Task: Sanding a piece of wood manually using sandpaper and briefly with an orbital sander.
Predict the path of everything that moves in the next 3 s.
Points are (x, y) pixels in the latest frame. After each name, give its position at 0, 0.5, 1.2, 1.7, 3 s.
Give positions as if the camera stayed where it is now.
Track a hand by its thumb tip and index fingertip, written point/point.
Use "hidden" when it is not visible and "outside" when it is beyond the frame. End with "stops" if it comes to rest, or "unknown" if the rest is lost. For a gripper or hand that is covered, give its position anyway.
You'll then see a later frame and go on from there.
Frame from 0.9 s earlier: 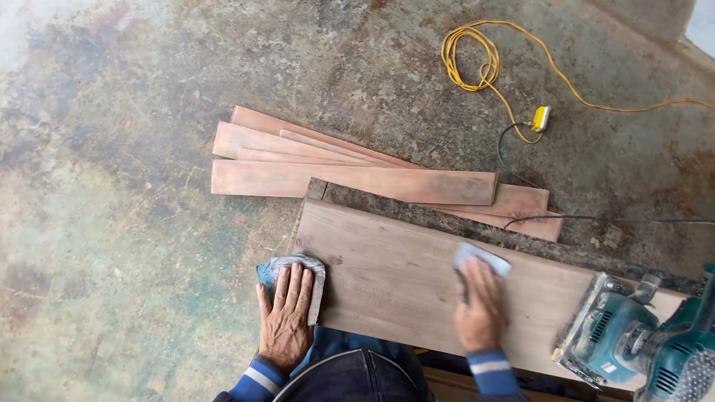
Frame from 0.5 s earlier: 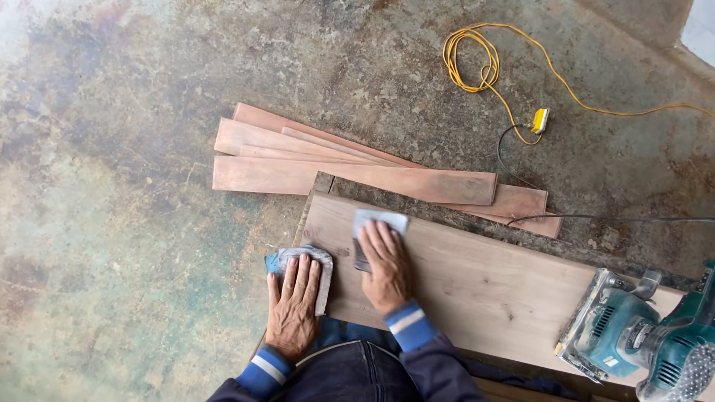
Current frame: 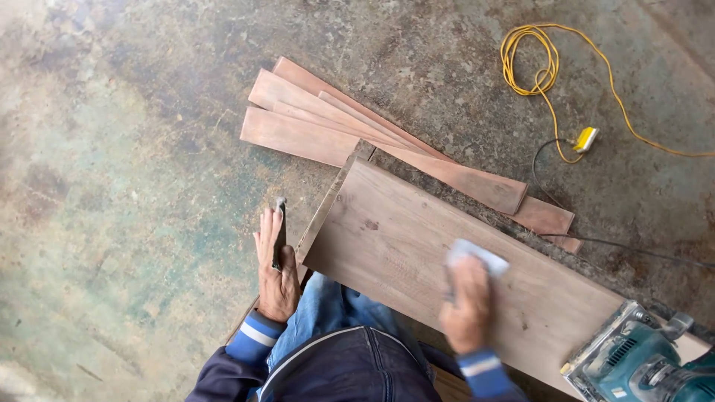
light blue-gray sandpaper piece: (474, 265) (508, 312) (445, 277) (554, 317) (611, 369)
worn blue and dark gray folded sanding pad: (279, 232) (306, 244) (310, 252) (309, 206) (458, 272)
left hand: (292, 244)/(284, 212) (320, 259)/(301, 225) (321, 268)/(297, 231) (317, 223)/(302, 186) (447, 315)/(481, 281)
right hand: (455, 283)/(457, 260) (495, 329)/(481, 306) (442, 294)/(427, 276) (518, 328)/(530, 311) (581, 344)/(601, 347)

